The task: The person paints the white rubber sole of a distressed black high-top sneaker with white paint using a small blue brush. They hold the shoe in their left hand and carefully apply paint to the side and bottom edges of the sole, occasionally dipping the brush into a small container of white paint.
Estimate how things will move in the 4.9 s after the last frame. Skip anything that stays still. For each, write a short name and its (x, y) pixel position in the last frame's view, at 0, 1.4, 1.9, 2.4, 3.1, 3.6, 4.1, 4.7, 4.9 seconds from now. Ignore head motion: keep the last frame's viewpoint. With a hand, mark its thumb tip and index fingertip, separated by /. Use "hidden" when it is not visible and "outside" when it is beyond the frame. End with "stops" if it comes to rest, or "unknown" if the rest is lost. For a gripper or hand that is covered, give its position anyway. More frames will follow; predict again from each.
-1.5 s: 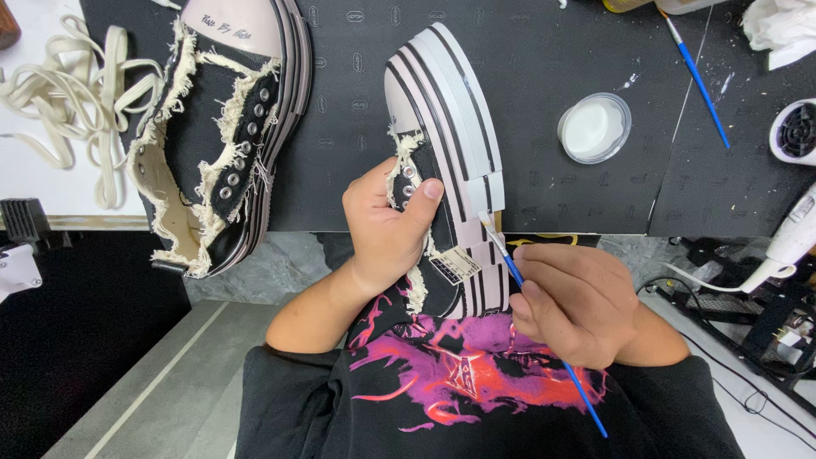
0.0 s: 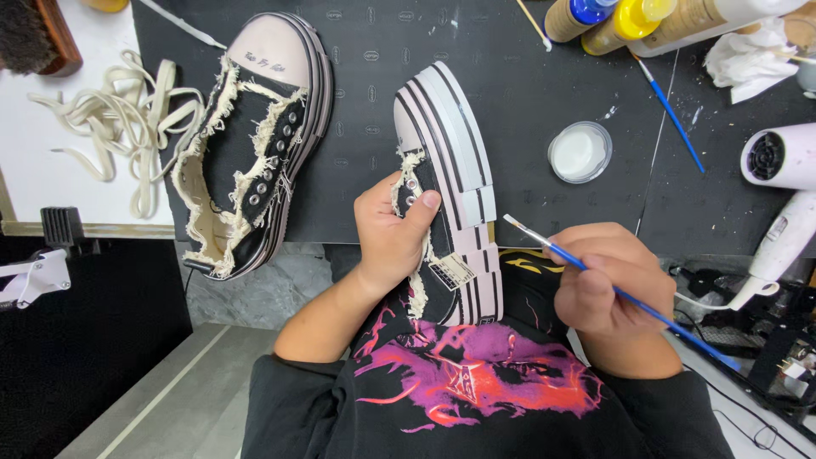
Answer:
black frayed sneaker with partly white-painted sole: (446, 194) (429, 182) (433, 173) stops
blue flat-tipped paintbrush: (618, 292) (699, 228) (691, 186) (676, 171) (683, 158) (656, 153) (703, 152) (532, 277) (522, 272)
left hand: (434, 192)/(440, 187) (396, 155)/(407, 138) (401, 153)/(413, 136) (405, 148)/(413, 136) (422, 171)/(419, 147) (422, 174)/(416, 140) (425, 172)/(421, 151) (430, 170)/(425, 168) (429, 171)/(424, 169)
right hand: (590, 267)/(593, 252) (669, 200)/(680, 192) (677, 194)/(661, 173) (662, 189)/(660, 175) (649, 137)/(642, 141) (621, 137)/(621, 140) (670, 131)/(663, 141) (510, 254)/(513, 247) (501, 248)/(503, 241)

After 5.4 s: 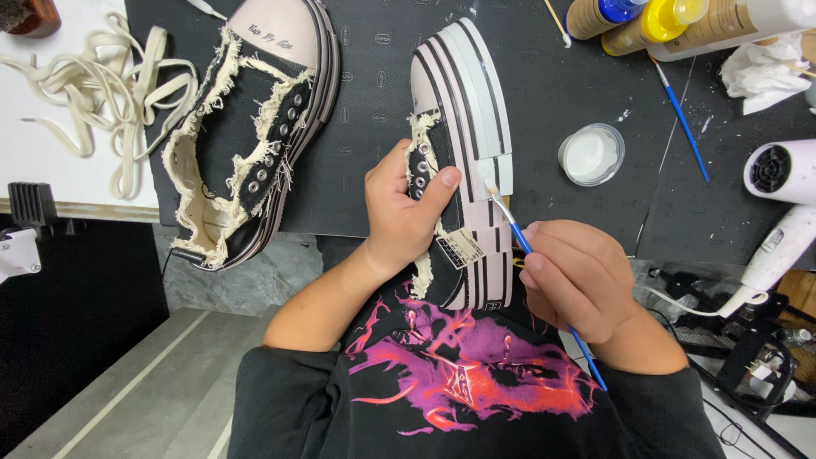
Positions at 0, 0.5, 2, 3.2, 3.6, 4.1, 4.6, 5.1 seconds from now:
black frayed sneaker with partly white-painted sole: (460, 167) (461, 167) (459, 162) (458, 161) (457, 161) (458, 163) (461, 162) (487, 193)
blue flat-tipped paintbrush: (546, 286) (537, 279) (533, 293) (534, 294) (528, 281) (532, 300) (530, 284) (668, 273)
left hand: (453, 167)/(447, 162) (454, 168)/(444, 166) (453, 162)/(445, 159) (451, 161)/(443, 160) (451, 163)/(444, 159) (451, 164)/(444, 161) (453, 162)/(446, 157) (468, 223)/(462, 194)
right hand: (525, 255)/(531, 251) (511, 246)/(517, 241) (516, 260)/(521, 261) (517, 264)/(521, 264) (512, 252)/(515, 248) (512, 276)/(519, 272) (516, 258)/(519, 255) (660, 276)/(662, 254)

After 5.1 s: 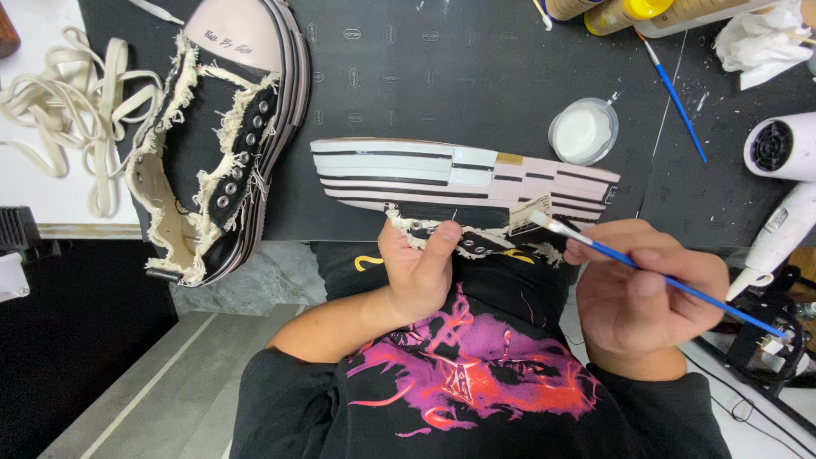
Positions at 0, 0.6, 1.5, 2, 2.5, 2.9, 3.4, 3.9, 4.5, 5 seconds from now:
blue flat-tipped paintbrush: (654, 272) (606, 257) (603, 256) (601, 256) (598, 257) (601, 254) (602, 255) (595, 265) (578, 262) (582, 261)
left hand: (447, 224)/(439, 194) (457, 235)/(458, 214) stops
right hand: (645, 276)/(648, 251) (580, 249)/(581, 227) (586, 246)/(588, 228) (579, 246)/(584, 229) (575, 244)/(573, 229) (580, 245)/(583, 225) (582, 244)/(585, 227) (572, 255)/(575, 232) (556, 249)/(560, 234) (562, 249)/(563, 230)

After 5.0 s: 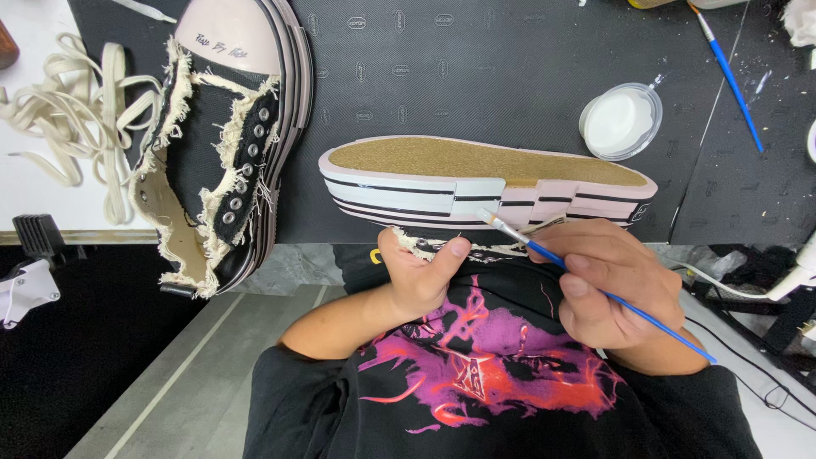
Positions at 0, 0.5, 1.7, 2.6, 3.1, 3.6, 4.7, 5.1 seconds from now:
blue flat-tipped paintbrush: (594, 286) (604, 284) (607, 282) (617, 283) (615, 289) (591, 289) (622, 293) (571, 296)
right hand: (572, 269)/(574, 251) (579, 265)/(578, 248) (580, 260)/(584, 246) (591, 261)/(594, 248) (595, 269)/(594, 254) (568, 270)/(569, 261) (597, 274)/(601, 254) (544, 279)/(558, 264)

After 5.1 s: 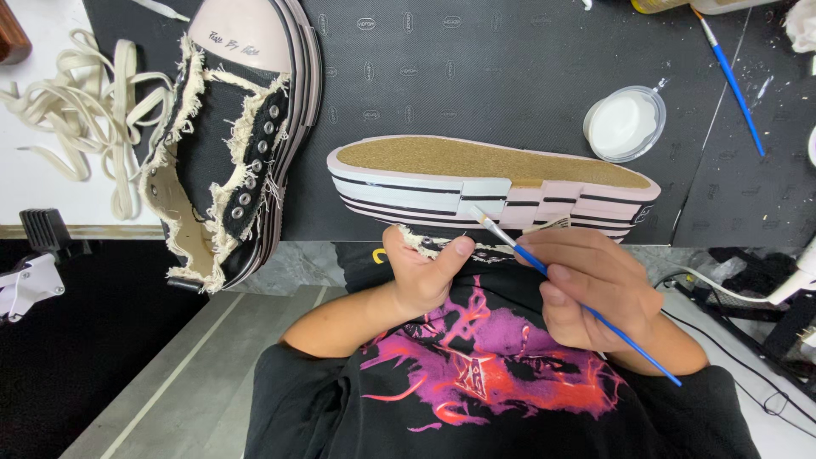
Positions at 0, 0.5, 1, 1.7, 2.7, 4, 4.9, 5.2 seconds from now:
blue flat-tipped paintbrush: (574, 295) (606, 275) (771, 169) (733, 160) (599, 276) (618, 275) (595, 270) (613, 272)
left hand: (463, 241)/(465, 219) (464, 239)/(465, 218) (454, 239)/(451, 213) (441, 236)/(442, 207) (457, 234)/(457, 210) stops
right hand: (546, 278)/(561, 262) (588, 270)/(580, 246) (770, 145)/(761, 161) (689, 136)/(696, 153) (578, 249)/(551, 252) (593, 243)/(579, 281) (565, 244)/(554, 258) (591, 239)/(569, 265)

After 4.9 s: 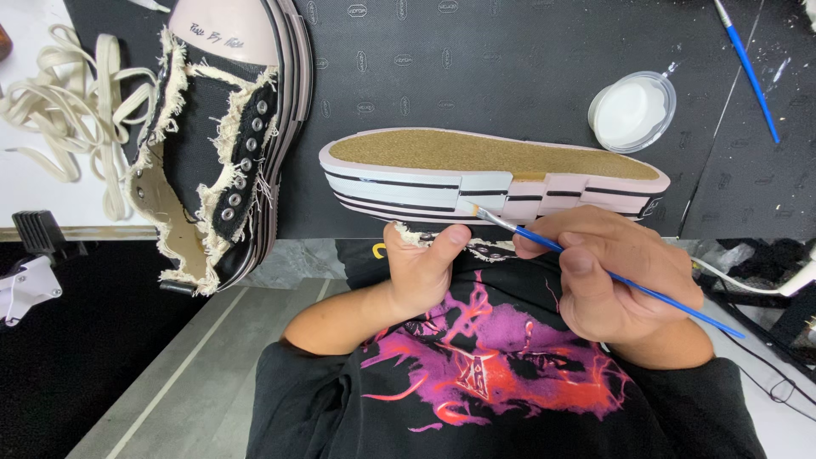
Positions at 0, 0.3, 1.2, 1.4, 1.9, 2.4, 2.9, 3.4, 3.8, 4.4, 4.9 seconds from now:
black frayed sneaker with partly white-painted sole: (492, 191) (493, 191) (491, 192) (492, 190) (478, 199) (452, 240) (449, 250) (445, 228) (438, 225) stops
blue flat-tipped paintbrush: (604, 269) (624, 271) (650, 277) (639, 277) (749, 278) (774, 272) (749, 296) (621, 324) (604, 307) (589, 305) (592, 305)
left hand: (462, 229)/(461, 206) (462, 229)/(460, 203) (461, 228)/(461, 206) (461, 227)/(461, 203) (441, 222)/(444, 194) (408, 221)/(428, 189) (417, 237)/(437, 209) (445, 241)/(451, 231) (448, 236)/(454, 228) (456, 248)/(458, 241) (460, 250)/(462, 240)
right hand: (573, 241)/(561, 256) (601, 237)/(577, 263) (630, 246)/(600, 276) (622, 248)/(591, 272) (798, 294)/(767, 272) outside/(766, 271) (789, 303)/(757, 280) (593, 304)/(592, 281) (579, 273)/(556, 269) (575, 277)/(562, 264) (577, 284)/(576, 272)

